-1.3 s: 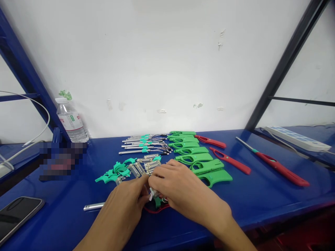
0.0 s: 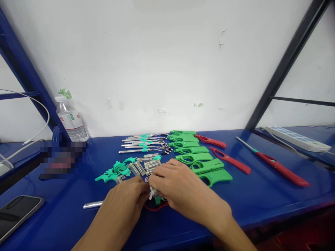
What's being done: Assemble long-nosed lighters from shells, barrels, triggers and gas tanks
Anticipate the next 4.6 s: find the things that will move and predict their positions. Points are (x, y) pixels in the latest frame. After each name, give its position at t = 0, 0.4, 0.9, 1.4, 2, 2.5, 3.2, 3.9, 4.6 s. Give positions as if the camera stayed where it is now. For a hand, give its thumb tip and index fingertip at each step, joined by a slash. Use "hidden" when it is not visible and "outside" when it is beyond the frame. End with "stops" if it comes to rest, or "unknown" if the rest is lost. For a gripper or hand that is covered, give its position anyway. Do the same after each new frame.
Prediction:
red lighter shell half with green trigger: (161, 204) (161, 204) (166, 199) stops
clear gas tank with white valve: (153, 190) (154, 190) (167, 169) (167, 176) stops
left hand: (143, 191)/(146, 200) (141, 192)/(146, 195) (153, 182)/(158, 186) (153, 181)/(158, 185) (153, 180)/(160, 183) (153, 180)/(159, 184) (154, 181)/(160, 186) (154, 181)/(160, 187) (154, 182)/(160, 188)
right hand: (162, 183)/(156, 193) (162, 183)/(156, 192) (160, 182)/(171, 179) (165, 181)/(168, 183) (165, 180)/(169, 183) (164, 181)/(168, 184) (166, 181)/(170, 184) stops

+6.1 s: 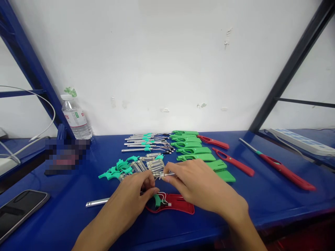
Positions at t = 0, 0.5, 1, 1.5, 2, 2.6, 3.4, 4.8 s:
red lighter shell half with green trigger: (169, 203) (169, 203) (168, 203) (169, 205) (171, 207) (174, 208) (178, 210) (183, 214)
silver lighter barrel with wires: (98, 202) (93, 205) (127, 190) (126, 192) (129, 193) (95, 191) (95, 194) (97, 199)
left hand: (156, 188)/(152, 191) (152, 183)/(152, 185) (135, 194)/(138, 195) (136, 191)/(139, 195) (137, 193)/(143, 197) (142, 188)/(150, 193) (149, 195)/(154, 199) (152, 198)/(155, 207)
right hand: (165, 177)/(173, 181) (165, 179)/(172, 183) (164, 180)/(171, 184) (164, 180)/(172, 185) (164, 181)/(171, 185) (165, 176)/(169, 181) (163, 186)/(167, 183) (164, 184)/(168, 183)

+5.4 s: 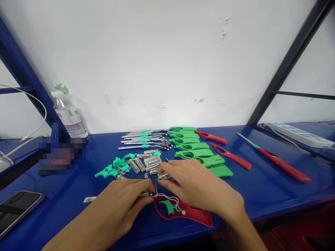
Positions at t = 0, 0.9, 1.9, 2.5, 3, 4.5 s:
red lighter shell half with green trigger: (182, 211) (182, 211) (183, 210) (182, 209) (180, 206) (180, 201)
silver lighter barrel with wires: (91, 199) (92, 198) (92, 200) (92, 198) (97, 194) (102, 189)
clear gas tank with white valve: (165, 176) (165, 176) (164, 176) (167, 174) (171, 165) (171, 169)
left hand: (151, 196)/(156, 198) (153, 192)/(154, 203) (154, 195)/(157, 203) (149, 191)/(155, 203) stops
right hand: (161, 180)/(166, 180) (161, 180)/(166, 181) (161, 180)/(167, 181) (163, 177)/(169, 179) (168, 165)/(172, 171) (168, 170)/(173, 176)

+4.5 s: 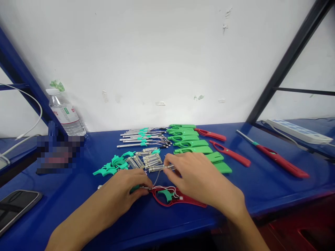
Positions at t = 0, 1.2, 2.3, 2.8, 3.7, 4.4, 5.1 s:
red lighter shell half with green trigger: (178, 198) (178, 197) (180, 200) (181, 201) (179, 194) (173, 194) (170, 194)
silver lighter barrel with wires: (100, 187) (138, 192) (137, 195) (136, 194) (136, 190) (132, 191) (98, 193)
clear gas tank with white valve: (170, 167) (169, 168) (180, 185) (181, 185) (186, 176) (183, 181) (179, 184)
left hand: (147, 189)/(153, 193) (152, 191)/(156, 198) (149, 191)/(151, 202) (150, 191)/(156, 199) (150, 190)/(155, 198) (144, 187)/(148, 196) (147, 190)/(157, 195)
right hand: (166, 168)/(172, 173) (167, 168)/(171, 173) (185, 187)/(178, 191) (186, 187)/(176, 189) (183, 182)/(182, 183) (177, 190)/(176, 186) (175, 192)/(174, 192)

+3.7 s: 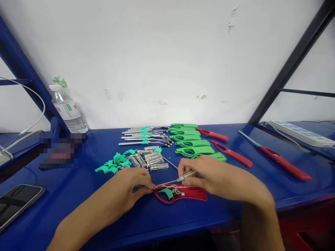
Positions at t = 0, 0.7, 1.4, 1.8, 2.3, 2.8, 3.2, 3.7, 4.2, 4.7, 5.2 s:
red lighter shell half with green trigger: (180, 192) (174, 192) (171, 193) (172, 194) (172, 197) (172, 200) stops
silver lighter barrel with wires: (137, 188) (134, 188) (100, 189) (104, 186) (106, 183) (109, 180) stops
clear gas tank with white valve: (187, 175) (184, 180) (181, 182) (179, 186) (176, 190) (175, 195) stops
left hand: (151, 188)/(156, 196) (145, 185)/(150, 194) (149, 188)/(158, 193) (149, 186)/(157, 194) (150, 189)/(157, 196) (148, 191)/(156, 196) (148, 191)/(154, 196) (148, 185)/(152, 194) (147, 186)/(155, 192) (144, 186)/(158, 194) (144, 184)/(161, 193)
right hand: (185, 181)/(184, 182) (179, 188)/(178, 184) (177, 191)/(176, 191) (177, 190)/(176, 195) (184, 192)/(173, 194) (181, 197)/(172, 197) (188, 202)/(171, 194) (183, 199)/(171, 194) stops

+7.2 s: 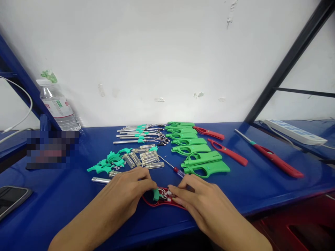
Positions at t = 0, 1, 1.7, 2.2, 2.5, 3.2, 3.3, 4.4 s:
left hand: (140, 184)/(157, 192) (146, 185)/(160, 192) (146, 182)/(159, 194) (150, 187)/(157, 196) (143, 196)/(161, 197) (144, 200)/(159, 199) (144, 200)/(159, 199) (148, 194)/(159, 198)
right hand: (178, 197)/(168, 194) (178, 197)/(168, 196) (178, 196)/(167, 193) (178, 196)/(166, 190) (177, 195)/(172, 199) (177, 196)/(174, 201) (177, 196)/(174, 202) (175, 199)/(171, 199)

